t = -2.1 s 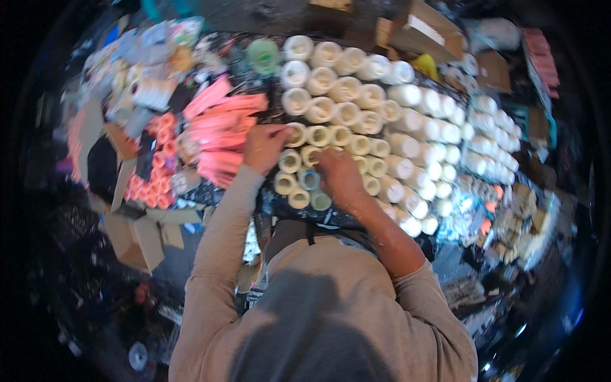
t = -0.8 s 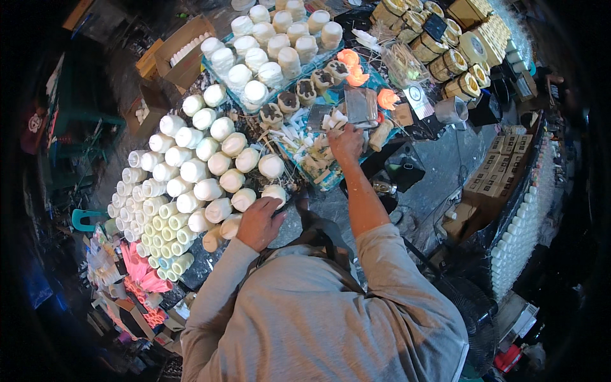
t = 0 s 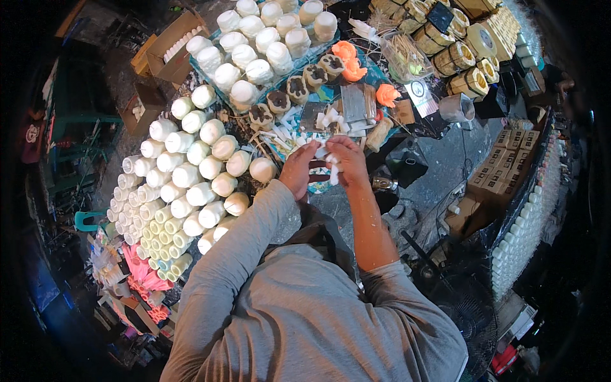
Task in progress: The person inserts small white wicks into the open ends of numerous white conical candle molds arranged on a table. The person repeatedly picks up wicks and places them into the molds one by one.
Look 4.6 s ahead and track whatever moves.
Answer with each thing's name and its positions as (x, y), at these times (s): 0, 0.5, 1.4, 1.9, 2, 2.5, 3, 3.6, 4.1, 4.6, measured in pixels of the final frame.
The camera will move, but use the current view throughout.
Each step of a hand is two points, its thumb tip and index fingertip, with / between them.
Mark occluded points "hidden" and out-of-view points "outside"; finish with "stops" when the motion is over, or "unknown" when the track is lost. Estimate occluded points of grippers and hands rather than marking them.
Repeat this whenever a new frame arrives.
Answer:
bunch of small white wick sticks: (327, 159) (302, 153) (256, 210) (244, 244) (244, 246) (244, 248) (240, 235) (223, 260) (215, 273) (221, 266)
small handful of white wick sticks: hidden hidden hidden hidden hidden (285, 131) (301, 117) (203, 272) stops
left hand: (313, 145)/(320, 148) (289, 140)/(302, 139) (247, 206)/(249, 194) (244, 246)/(244, 234) (244, 247)/(244, 235) (244, 249)/(242, 239) (240, 238)/(240, 226) (209, 274)/(207, 264) (205, 275)/(209, 274) (207, 265)/(212, 260)
right hand: (331, 143)/(331, 142) (319, 127)/(310, 129) (286, 130)/(300, 113) (297, 136)/(299, 117) (294, 135)/(297, 115) (292, 134)/(295, 124) (301, 131)/(300, 130) (210, 278)/(216, 272) (203, 274)/(211, 271) (206, 272)/(207, 267)

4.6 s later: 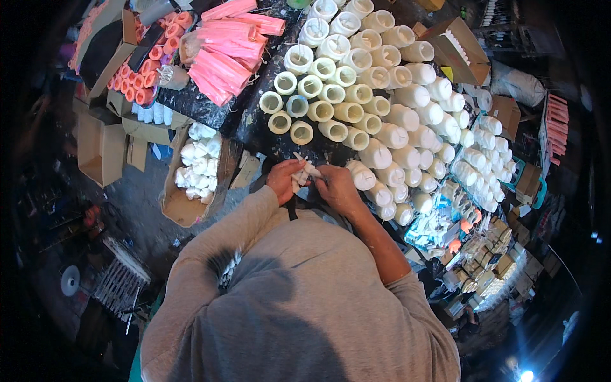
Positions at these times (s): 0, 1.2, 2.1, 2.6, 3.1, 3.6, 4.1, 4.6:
bunch of small white wick sticks: (301, 176) (319, 150) stops
small handful of white wick sticks: (313, 171) (375, 138) (364, 93) (337, 77) (341, 89) (341, 89) (338, 91) (327, 88)
left hand: (301, 161)/(305, 162) (304, 107)/(308, 97) (317, 70)/(325, 65) (311, 69)/(316, 65) (316, 67)/(317, 66) stops
right hand: (317, 179)/(318, 174) (358, 129)/(357, 130) (353, 84)/(353, 86) (330, 72)/(334, 71) (336, 91)/(336, 85) (334, 84)/(337, 81) (326, 84)/(329, 79) (319, 82)/(322, 74)

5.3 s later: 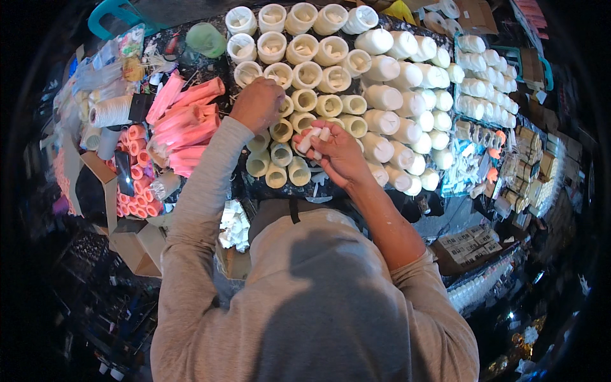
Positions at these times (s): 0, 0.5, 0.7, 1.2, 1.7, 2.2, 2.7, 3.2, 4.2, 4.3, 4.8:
small handful of white wick sticks: (311, 139) (308, 113) (290, 110) (303, 123) (315, 136) (323, 106) hidden hidden hidden hidden hidden
small white wick stick: hidden hidden hidden hidden hidden hidden hidden hidden (317, 185) (316, 183) (308, 140)
left hand: (277, 101)/(276, 100) (275, 98)/(274, 94) (277, 97)/(274, 94) (277, 98)/(273, 95) (293, 97)/(292, 89) (293, 106)/(295, 99) (299, 102)/(306, 90) (296, 100)/(303, 87) (315, 188)/(313, 180) (314, 186)/(312, 177) (295, 139)/(297, 127)
right hand: (312, 139)/(312, 123) (293, 113)/(299, 111) (285, 112)/(291, 109) (288, 116)/(288, 110) (325, 140)/(321, 133) (320, 108)/(324, 98) (331, 191)/(331, 182) (329, 176)/(333, 163) (319, 192)/(315, 183) (318, 190)/(315, 181) (317, 147)/(316, 139)

